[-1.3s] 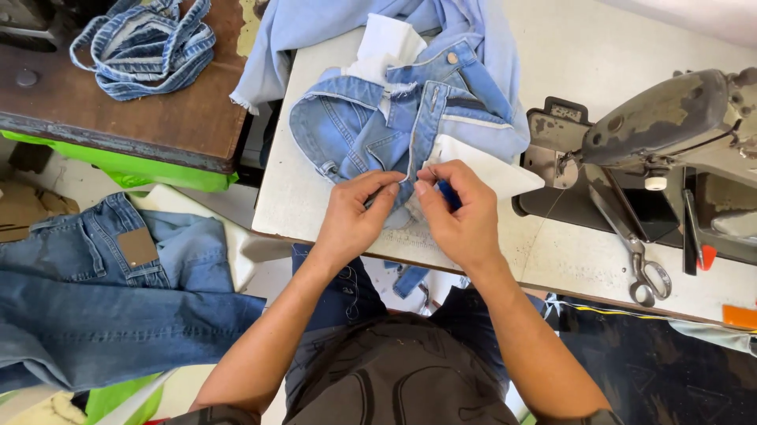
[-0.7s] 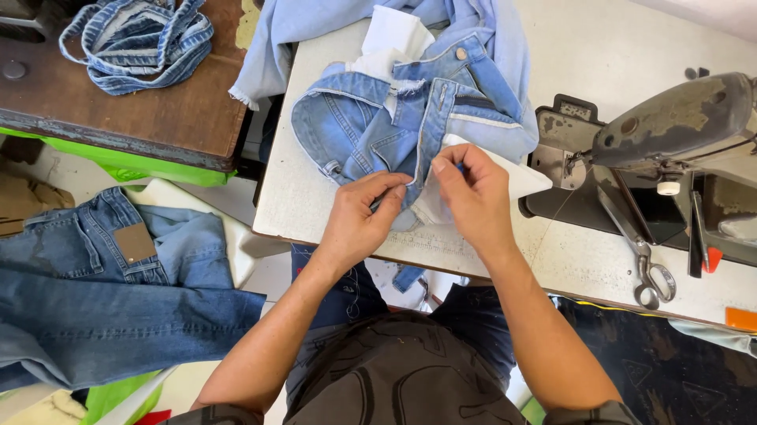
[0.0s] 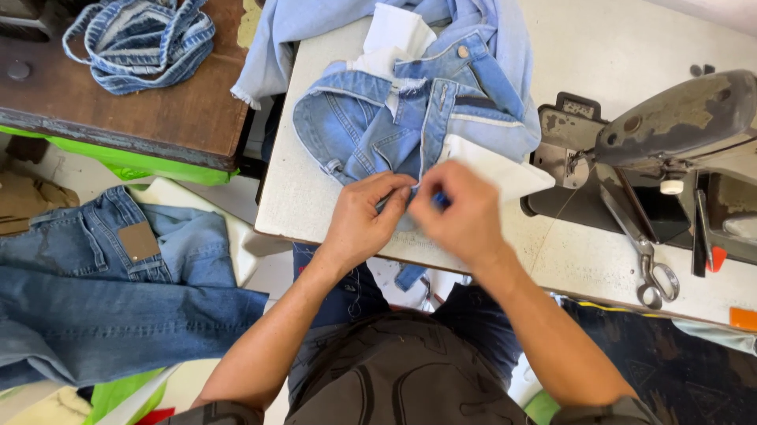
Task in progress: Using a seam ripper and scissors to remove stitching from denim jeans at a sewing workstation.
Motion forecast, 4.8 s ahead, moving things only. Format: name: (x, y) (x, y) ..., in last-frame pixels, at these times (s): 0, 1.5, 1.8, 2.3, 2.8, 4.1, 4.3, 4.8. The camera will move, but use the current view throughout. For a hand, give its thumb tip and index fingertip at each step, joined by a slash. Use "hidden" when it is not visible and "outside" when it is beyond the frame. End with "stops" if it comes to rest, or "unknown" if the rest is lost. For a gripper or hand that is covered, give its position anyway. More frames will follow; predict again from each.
light blue denim jeans: (402, 109) (432, 158) (427, 151) (431, 152) (425, 154) (430, 157) stops
blue seam ripper: (439, 198) (624, 241) stops
large metal scissors: (643, 249) (648, 225) (650, 225) (583, 307) (514, 279) (519, 279) stops
left hand: (407, 189)/(417, 185) (443, 246)/(449, 247) (444, 226)/(449, 231) (461, 227)/(470, 233) (461, 228)/(465, 236) (466, 232)/(470, 239) stops
right hand: (427, 183)/(429, 186) (625, 221)/(641, 208) (641, 226)/(650, 219) (545, 290)/(535, 289) (478, 268)/(478, 273) (480, 265)/(478, 272) (482, 268)/(482, 276) (485, 271)/(482, 276)

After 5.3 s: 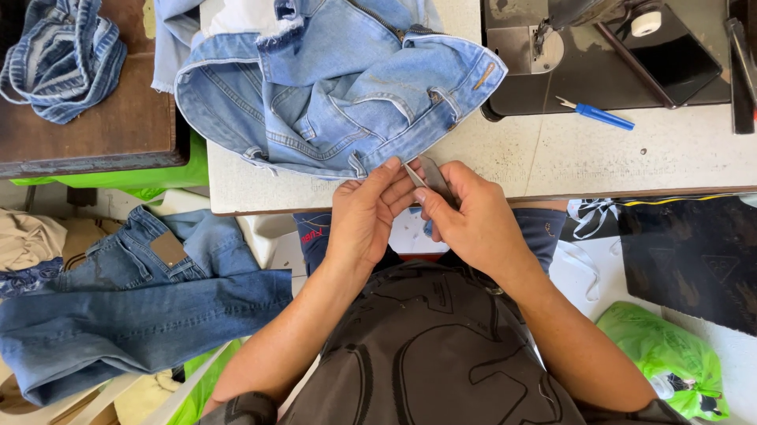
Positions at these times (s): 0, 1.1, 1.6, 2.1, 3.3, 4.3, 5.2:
light blue denim jeans: (331, 89) (331, 90) (337, 90) (341, 93) (351, 84) stops
large metal scissors: (440, 191) (441, 189) (447, 182) (458, 226) (493, 172) (495, 166) (547, 160)
left hand: (397, 160)/(406, 165) (404, 167)/(411, 172) (406, 176)/(412, 195) (414, 178)/(423, 192) (414, 190)/(425, 196) (467, 134)/(469, 150) (445, 221)/(446, 199)
right hand: (424, 192)/(425, 197) (423, 186)/(425, 194) (433, 169)/(442, 178) (433, 185)/(440, 188) (474, 160)/(492, 164) (475, 164)/(476, 159) (530, 162)/(526, 161)

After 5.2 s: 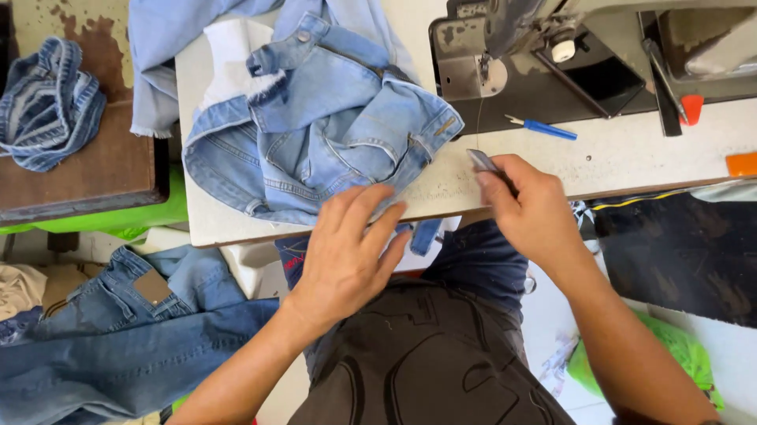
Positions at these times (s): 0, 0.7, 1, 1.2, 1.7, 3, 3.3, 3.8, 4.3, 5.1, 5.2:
light blue denim jeans: (313, 120) (318, 123) (318, 121) (317, 120) (318, 119) (324, 128) (324, 130) (320, 97) (273, 99) (282, 105) (282, 105)
large metal scissors: (497, 176) (455, 193) (451, 184) (458, 197) (455, 191) (452, 186) (454, 188) (562, 164) (556, 142) stops
left hand: (407, 237)/(405, 217) (406, 200)/(409, 180) (409, 173)/(418, 159) (407, 169)/(424, 157) (410, 168)/(424, 155) (410, 180)/(415, 191) (411, 190)/(415, 196) (354, 166)/(357, 126) (355, 170)/(355, 170) (380, 159)/(378, 161) (379, 157)/(375, 169)
right hand: (482, 179)/(479, 178) (440, 201)/(443, 203) (438, 190)/(439, 190) (443, 202)/(443, 204) (440, 196)/(440, 194) (433, 183)/(446, 181) (438, 188)/(445, 178) (504, 149)/(478, 132) (412, 148)/(430, 115) (405, 142)/(397, 161) (400, 147)/(396, 170)

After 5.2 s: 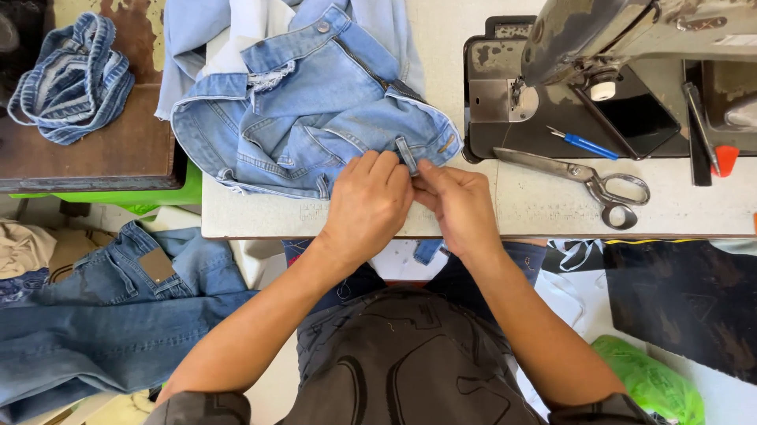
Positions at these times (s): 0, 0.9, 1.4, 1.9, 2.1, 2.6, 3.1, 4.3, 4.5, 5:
light blue denim jeans: (310, 109) (293, 97) (278, 103) (287, 88) (289, 82) (298, 81) (298, 90) (319, 114) (318, 104) (316, 117)
left hand: (402, 173)/(396, 184) (294, 160)/(306, 158) (295, 159)/(301, 147) (324, 108)/(325, 107) (321, 110)/(322, 111) (356, 120)/(349, 132) (293, 120)/(290, 123) (292, 101)/(292, 123) (331, 129)/(332, 123) (396, 163)/(397, 157)
right hand: (423, 163)/(415, 185) (398, 129)/(415, 78) (381, 116)/(401, 44) (370, 125)/(359, 105) (377, 119)/(370, 111) (381, 125)/(379, 127) (378, 142)/(372, 128) (396, 161)/(397, 159) (404, 150)/(402, 150) (411, 159)/(403, 158)

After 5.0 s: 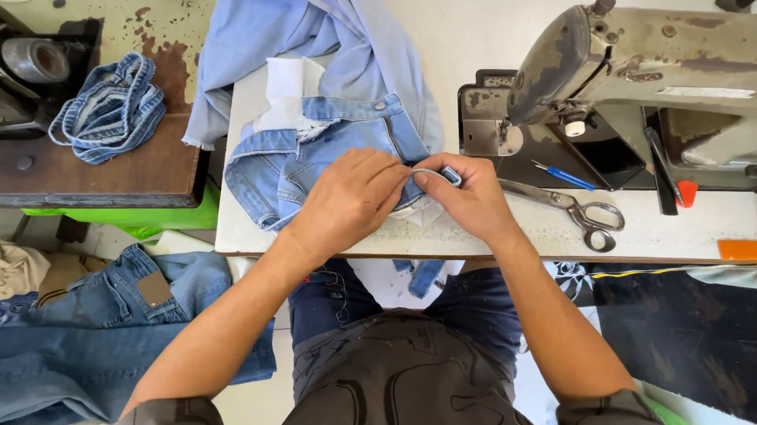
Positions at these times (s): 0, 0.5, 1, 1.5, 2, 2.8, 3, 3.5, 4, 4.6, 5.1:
light blue denim jeans: (337, 136) (336, 138) (343, 141) (354, 143) (340, 149) (338, 154) (336, 158) (337, 158) (339, 161) (344, 157) (351, 159)
large metal scissors: (565, 202) (565, 202) (565, 202) (565, 202) (571, 215) (469, 230) (467, 237) (474, 236) (469, 234) (493, 245) (463, 225)
left hand: (405, 176)/(405, 172) (403, 177)/(402, 186) (408, 198)/(414, 198) (404, 191)/(412, 193) (416, 212)/(427, 203) (406, 220)/(422, 197) (411, 217)/(427, 188) (413, 227)/(432, 202) (416, 233)/(439, 216) (416, 215)/(438, 198) (423, 227)/(441, 211)
right hand: (416, 175)/(409, 174) (413, 187)/(407, 187) (417, 187)/(412, 180) (445, 160)/(461, 140) (540, 197)/(538, 188) (437, 218)/(449, 214) (432, 226)/(445, 218) (440, 218)/(440, 206) (449, 214)/(447, 219) (494, 223)/(471, 225) (452, 222)/(447, 235)

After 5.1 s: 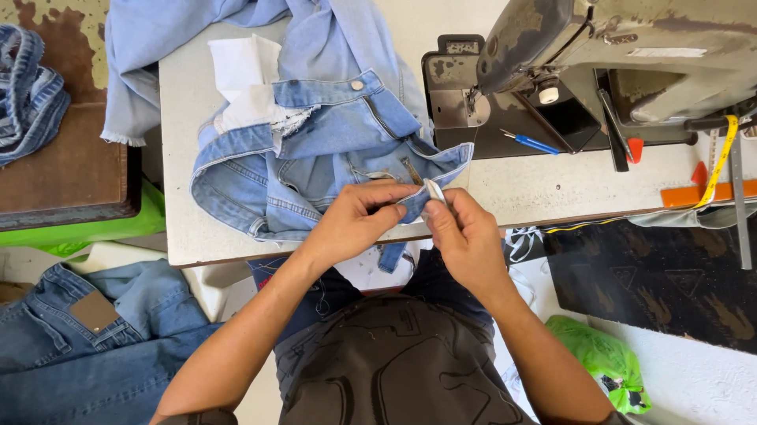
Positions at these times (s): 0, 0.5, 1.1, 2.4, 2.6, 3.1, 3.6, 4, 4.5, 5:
light blue denim jeans: (317, 145) (328, 154) (333, 162) (337, 167) (334, 165) (335, 165) (336, 163) (336, 162) (337, 163) (329, 158)
large metal scissors: (440, 203) (483, 240) (445, 262) (451, 267) (449, 265) (448, 263) (448, 264) (447, 264) (447, 264) (428, 255)
left hand: (404, 213)/(422, 194) (338, 247)/(345, 241) (408, 251)/(408, 243) (393, 251)/(399, 254) (397, 251)/(402, 250) (408, 264)/(404, 264) (404, 246)/(405, 251) (397, 243)/(401, 249) (390, 258)/(391, 265) (422, 205)/(437, 187)
right hand: (433, 203)/(428, 217) (461, 205)/(461, 211) (426, 230)/(414, 247) (423, 239)/(419, 260) (421, 241)/(416, 256) (421, 238)/(417, 253) (416, 244)/(417, 256) (414, 244)/(416, 259) (418, 243)/(420, 253) (394, 240)/(407, 278)

